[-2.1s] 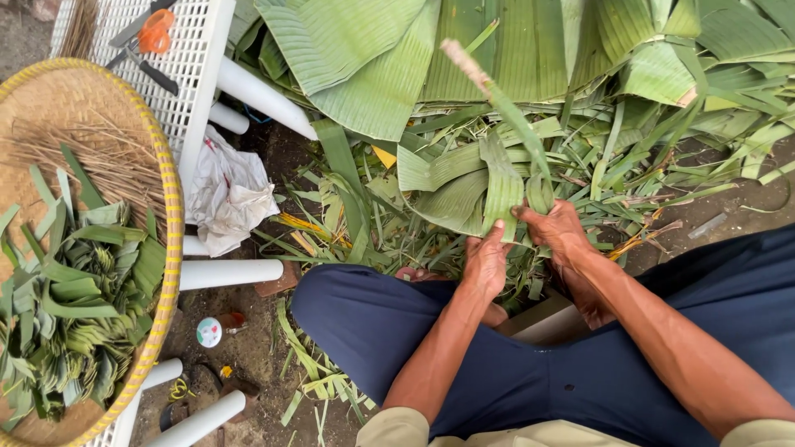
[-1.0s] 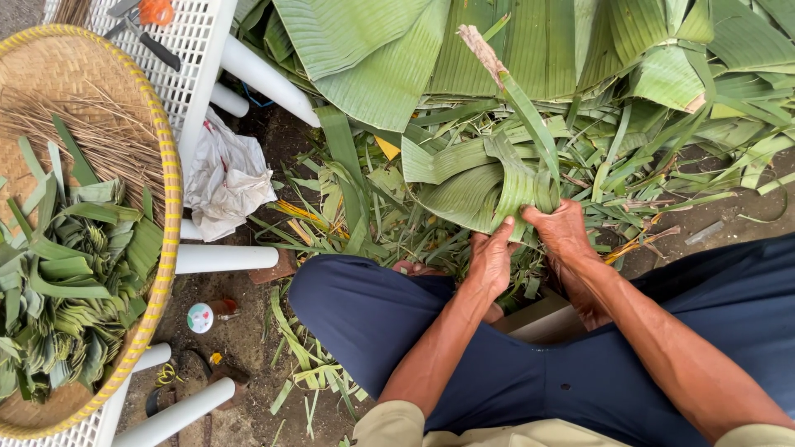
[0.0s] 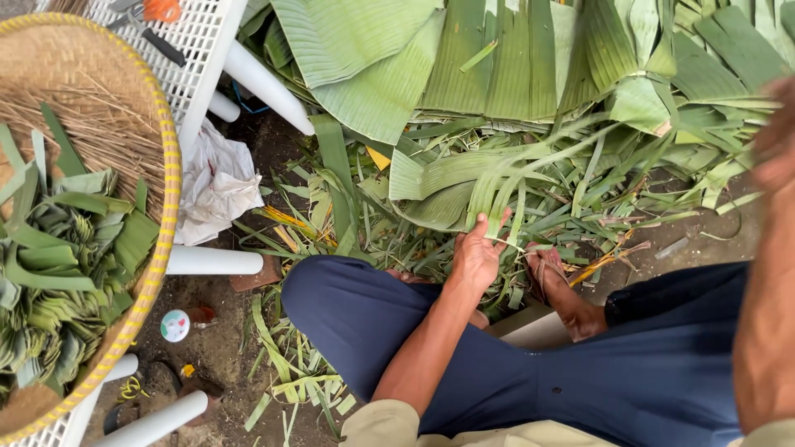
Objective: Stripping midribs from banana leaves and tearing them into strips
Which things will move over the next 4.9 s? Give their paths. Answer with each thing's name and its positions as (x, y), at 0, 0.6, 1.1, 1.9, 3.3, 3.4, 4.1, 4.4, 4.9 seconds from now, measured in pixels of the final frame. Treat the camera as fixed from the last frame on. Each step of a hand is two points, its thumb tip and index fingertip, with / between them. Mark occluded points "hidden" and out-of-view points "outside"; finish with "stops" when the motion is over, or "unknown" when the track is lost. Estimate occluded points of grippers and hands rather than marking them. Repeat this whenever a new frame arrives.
bunch of banana leaf strips: (544, 190) (553, 194) (602, 182) (550, 190) (550, 190) (546, 193) (531, 200) stops
left hand: (483, 210)/(490, 214) (497, 215)/(499, 216) (491, 214)/(502, 212) (490, 228)/(495, 222) (515, 257)/(504, 269) (491, 227)/(496, 238) (495, 228)/(495, 222) (494, 229)/(495, 223) (494, 232)/(497, 230)
right hand: (762, 163)/(784, 94) (523, 211)/(534, 216) (572, 176)/(576, 188) (537, 193)/(522, 203) (520, 213)/(531, 218) (515, 215)/(527, 223) (509, 224)/(515, 225) (509, 226)/(511, 222) (505, 219)/(514, 221)

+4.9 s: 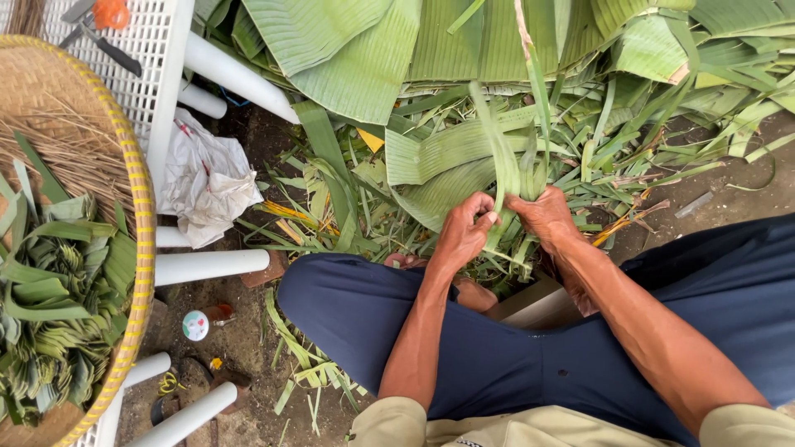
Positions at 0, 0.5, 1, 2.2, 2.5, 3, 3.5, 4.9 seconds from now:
partly torn banana leaf: (445, 174) (443, 169) (448, 167) (452, 158) (452, 160) (449, 162) (442, 174) (464, 160)
bunch of banana leaf strips: (532, 176) (529, 179) (527, 181) (571, 155) (571, 157) (558, 162) (655, 126) (606, 182)
left hand: (494, 215)/(498, 213) (469, 205)/(469, 196) (482, 207)/(483, 201) (412, 192)/(426, 198) (459, 203)/(477, 237) (471, 199)/(482, 201) (453, 212)/(463, 209) (493, 188)/(508, 188)
right hand: (506, 200)/(516, 201) (761, 90)/(739, 94) (503, 203)/(509, 217) (540, 170)/(552, 181) (538, 170)/(549, 184) (527, 183)/(540, 188) (626, 121)/(627, 125) (600, 178)/(582, 188)

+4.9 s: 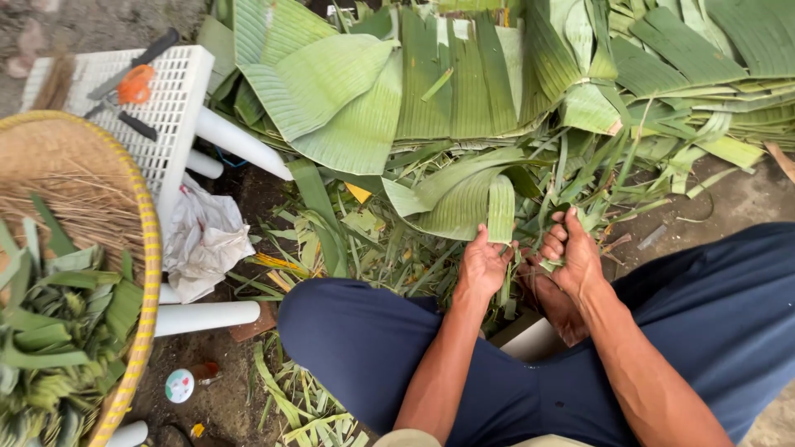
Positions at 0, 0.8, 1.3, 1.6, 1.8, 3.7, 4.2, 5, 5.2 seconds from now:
partly torn banana leaf: (452, 199) (453, 207) (452, 216) (457, 209) (459, 208) (438, 218) (443, 211) stops
bunch of banana leaf strips: (579, 211) (541, 209) (522, 201) (533, 209) (533, 212) (639, 181) (527, 215) (532, 196) (534, 198)
left hand: (481, 223)/(494, 222) (473, 245)/(481, 234) (479, 255)/(478, 246) (486, 254)/(489, 249) (489, 253)/(491, 251) (469, 255)/(470, 253) (471, 246)/(480, 243) (473, 245)/(488, 242) (474, 245)/(489, 241)
right hand: (573, 208)/(558, 217) (520, 212)/(520, 231) (500, 219)/(519, 239) (509, 233)/(518, 233) (506, 237)/(515, 234) (605, 179)/(595, 186) (504, 232)/(517, 238) (523, 213)/(524, 208) (516, 222)/(519, 212)

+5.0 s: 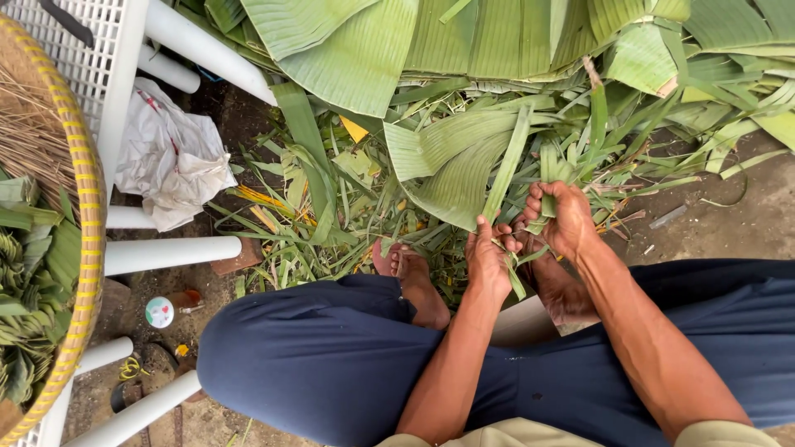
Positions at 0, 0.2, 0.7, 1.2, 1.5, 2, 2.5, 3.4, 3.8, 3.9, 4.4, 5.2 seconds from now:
partly torn banana leaf: (455, 166) (452, 167) (451, 163) (458, 165) (450, 174) (456, 168) (457, 163) (452, 164) (461, 157) (473, 153) (496, 157) (600, 32)
bunch of banana leaf strips: (556, 169) (558, 171) (547, 183) (567, 175) (638, 151) (570, 170) (562, 172) (561, 181) (633, 168) (590, 185) (594, 145) hidden
left hand: (477, 216)/(493, 214) (478, 216)/(495, 213) (479, 211)/(493, 219) (479, 212)/(503, 208) (460, 230)/(476, 217) (514, 211)/(513, 209) (527, 222)/(523, 216) (460, 220)/(496, 215) (483, 206)/(502, 188) (502, 192)/(518, 177) (452, 162)/(463, 185) (407, 52)/(410, 69)
right hand: (541, 187)/(543, 182) (532, 197)/(536, 186) (518, 198)/(530, 203) (529, 183)/(544, 189) (618, 144)/(621, 145) (540, 180)/(549, 175) (537, 183)/(544, 175) (542, 184)/(538, 210) (591, 182)/(593, 199) (549, 214)/(552, 222) (559, 177)/(562, 180) (534, 247)/(542, 240)

